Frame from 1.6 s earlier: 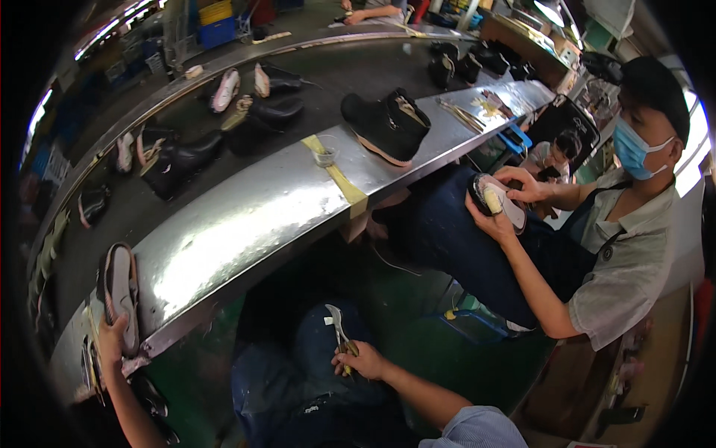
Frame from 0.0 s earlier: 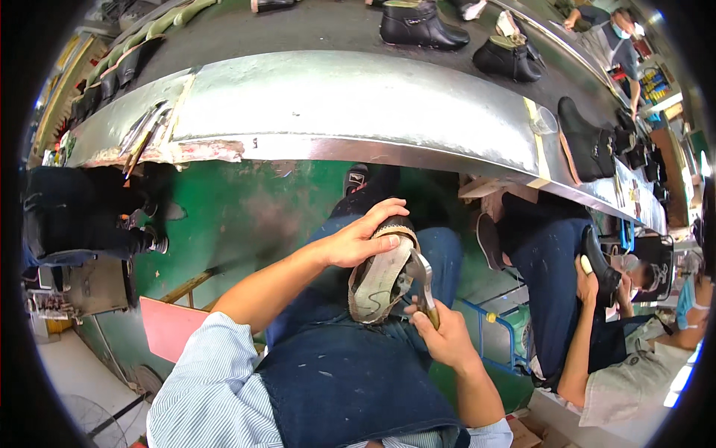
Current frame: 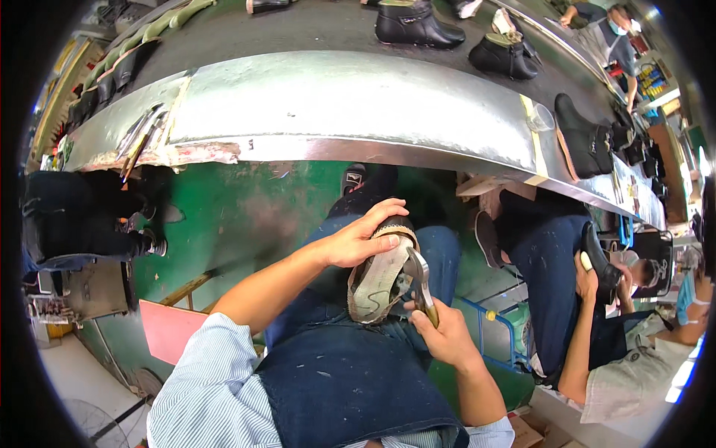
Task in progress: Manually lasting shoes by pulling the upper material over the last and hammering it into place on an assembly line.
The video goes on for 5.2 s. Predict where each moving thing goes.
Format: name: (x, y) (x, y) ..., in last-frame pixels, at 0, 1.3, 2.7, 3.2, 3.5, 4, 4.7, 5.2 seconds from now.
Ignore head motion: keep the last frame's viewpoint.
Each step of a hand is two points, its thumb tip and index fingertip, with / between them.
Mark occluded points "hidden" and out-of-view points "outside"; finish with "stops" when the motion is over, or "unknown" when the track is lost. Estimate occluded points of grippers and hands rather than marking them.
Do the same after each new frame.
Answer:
metal lasting pliers with yellow handles: (422, 286) (452, 241) (399, 301) (433, 296) (436, 289) (426, 283) (432, 299) (438, 275)
black ankle boot on a last: (381, 272) (395, 276) (402, 269) (414, 264) (415, 261) (404, 271) (416, 272) (412, 273)
left hand: (396, 243)/(407, 214) (415, 243)/(424, 226) (387, 308)/(382, 254) (399, 311)/(389, 258) (400, 312)/(392, 260) (377, 252)/(399, 257) (412, 266)/(401, 242) (405, 270)/(416, 240)
right hand: (418, 312)/(418, 300) (439, 267)/(437, 276) (418, 323)/(414, 303) (448, 322)/(448, 295) (455, 313)/(453, 291) (443, 306)/(445, 296) (429, 329)/(428, 320) (436, 294)/(439, 284)

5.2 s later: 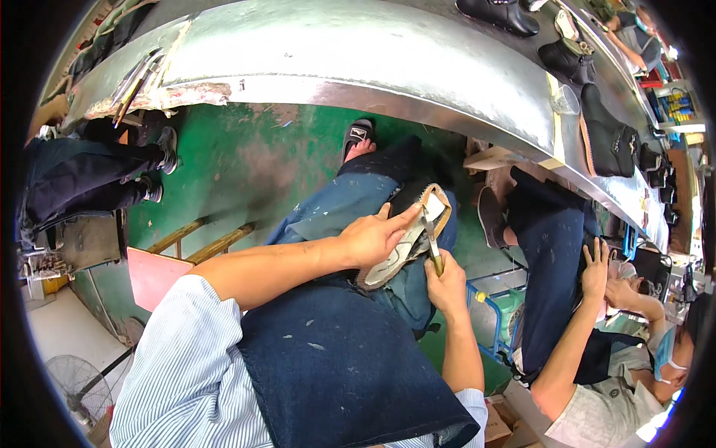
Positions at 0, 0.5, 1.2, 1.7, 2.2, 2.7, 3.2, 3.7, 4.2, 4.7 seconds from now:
metal lasting pliers with yellow handles: (433, 243) (432, 206) (411, 271) (398, 276) (396, 291) (406, 256) (441, 289) (435, 288) (432, 267) (437, 262)
black ankle boot on a last: (405, 237) (401, 233) (399, 233) (398, 235) (402, 237) (401, 234) (402, 201) (414, 234) stops
left hand: (398, 233)/(413, 202) (396, 230)/(416, 208) (397, 231)/(389, 191) (397, 236)/(392, 191) (390, 250)/(381, 206) (381, 261)/(376, 213) (373, 223)/(387, 172) (414, 238)/(415, 203) (398, 233)/(402, 216) (397, 237)/(403, 224)
right hand: (429, 263)/(433, 254) (438, 224)/(443, 232) (426, 296)/(429, 275) (407, 294)/(411, 280) (404, 313)/(403, 303) (404, 275)/(408, 272) (439, 301)/(424, 297) (423, 312)/(421, 306) (431, 297)/(435, 275) (435, 287)/(441, 266)

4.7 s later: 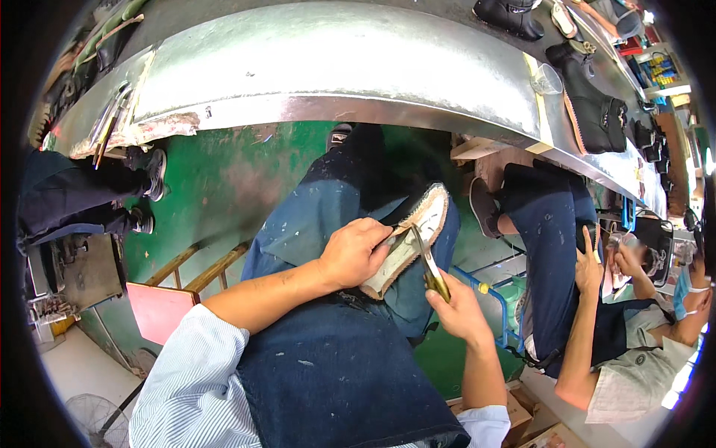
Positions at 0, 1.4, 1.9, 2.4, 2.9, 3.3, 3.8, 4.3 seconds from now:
metal lasting pliers with yellow handles: (430, 265) (433, 241) (423, 237) (443, 252) (445, 219) (424, 248) (414, 251) (419, 270)
black ankle boot on a last: (404, 240) (403, 240) (400, 232) (402, 234) (406, 235) (405, 235) (401, 231) (391, 224)
left hand: (384, 246)/(389, 233) (402, 244)/(393, 193) (398, 239)/(395, 194) (403, 236)/(421, 207) (403, 240)/(402, 200) (411, 241)/(392, 193) (384, 264)/(379, 212) (399, 233)/(382, 198)
right hand: (430, 292)/(434, 269) (448, 264)/(454, 243) (422, 264)/(419, 265) (445, 272)/(430, 268) (445, 237)/(444, 249) (426, 265)/(433, 257) (416, 278)/(420, 273) (416, 294)/(410, 293)

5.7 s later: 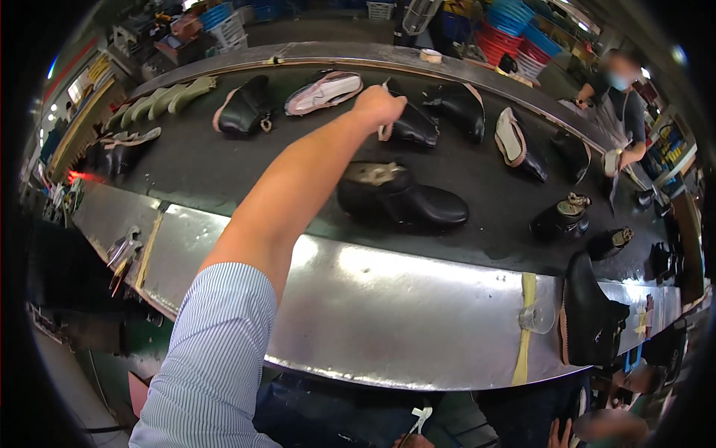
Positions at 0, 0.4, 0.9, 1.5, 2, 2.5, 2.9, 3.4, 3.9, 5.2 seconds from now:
metal lasting pliers with yellow handles: (417, 427) (413, 424) (409, 422) (403, 418) (394, 416) (390, 423) (371, 429) (412, 434) (390, 440) outside
black ankle boot on a last: (324, 92) (324, 92) (333, 97) (184, 218) (175, 233) stops
black ankle boot on a last: (409, 121) (409, 121) (409, 121) (409, 121) (409, 121) (368, 105) (155, 85) outside outside (306, 442)
left hand: (407, 106)/(388, 115) (305, 105)/(278, 92) (313, 115)/(295, 108) (149, 251)/(149, 239) (382, 112)/(360, 121) (349, 88)/(349, 99) (142, 152)/(178, 130) outside/(345, 416) (345, 438)/(364, 419) (311, 427)/(325, 402)
right hand: (418, 433)/(402, 439) (425, 427)/(407, 430) (416, 415)/(404, 420) (411, 414)/(396, 419) (405, 416)/(386, 421) (399, 427)/(379, 431) (375, 436)/(358, 438) outside/(387, 433) outside/(371, 441) outside

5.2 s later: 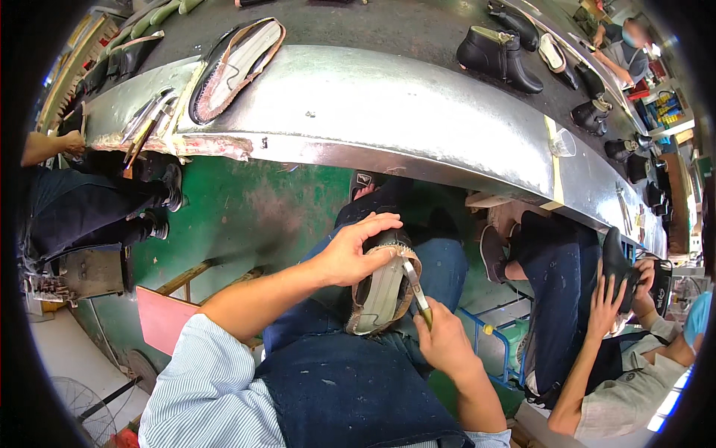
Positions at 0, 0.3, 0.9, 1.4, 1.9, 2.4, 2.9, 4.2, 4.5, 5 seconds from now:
metal lasting pliers with yellow handles: (417, 291) (439, 271) (446, 286) (470, 331) (439, 321) (445, 320) (427, 306) (473, 269) (454, 258) (442, 283)
black ankle boot on a last: (381, 283) (384, 284) (407, 281) (422, 293) (432, 287) (433, 286) (428, 276) (433, 272) (429, 274) (425, 271)
left hand: (387, 260)/(401, 225) (389, 256)/(403, 221) (375, 316)/(375, 266) (459, 273)/(464, 224) (404, 293)/(410, 280) (414, 303)/(418, 298) (417, 273)/(421, 248) (423, 276)/(442, 252) (423, 277)/(441, 253) (426, 275)/(417, 244)
right hand: (419, 320)/(423, 305) (426, 306)/(426, 293) (418, 306)/(424, 293) (454, 342)/(457, 327) (435, 350)/(438, 332) (450, 347)/(460, 321) (422, 326)/(426, 315) (466, 291)/(454, 293) (460, 268)/(453, 285) (444, 305)/(447, 305)

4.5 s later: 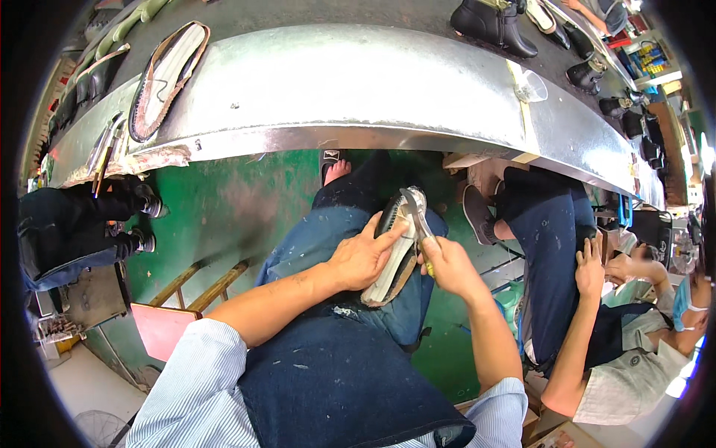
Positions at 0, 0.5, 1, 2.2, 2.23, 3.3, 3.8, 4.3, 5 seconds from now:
metal lasting pliers with yellow handles: (420, 226) (411, 254) (394, 295) (390, 281) (389, 279) (457, 235) (401, 280) (405, 279) (436, 301)
black ankle boot on a last: (394, 246) (391, 244) (392, 243) (397, 244) (397, 246) (387, 259) (373, 250) (386, 250) (372, 251)
left hand: (389, 250)/(405, 222) (392, 247)/(381, 214) (394, 249)/(382, 222) (377, 292)/(368, 227) (377, 293)/(368, 228) (379, 284)/(366, 243) (365, 254)/(371, 249) (389, 284)/(360, 234) (348, 287)/(344, 242)
right hand: (426, 236)/(423, 255) (415, 278)/(420, 277) (408, 315)/(411, 294) (398, 303)/(406, 290) (399, 301)/(407, 288) (447, 244)/(438, 238) (402, 305)/(406, 293) (428, 303)/(425, 267) (444, 338)/(437, 322)

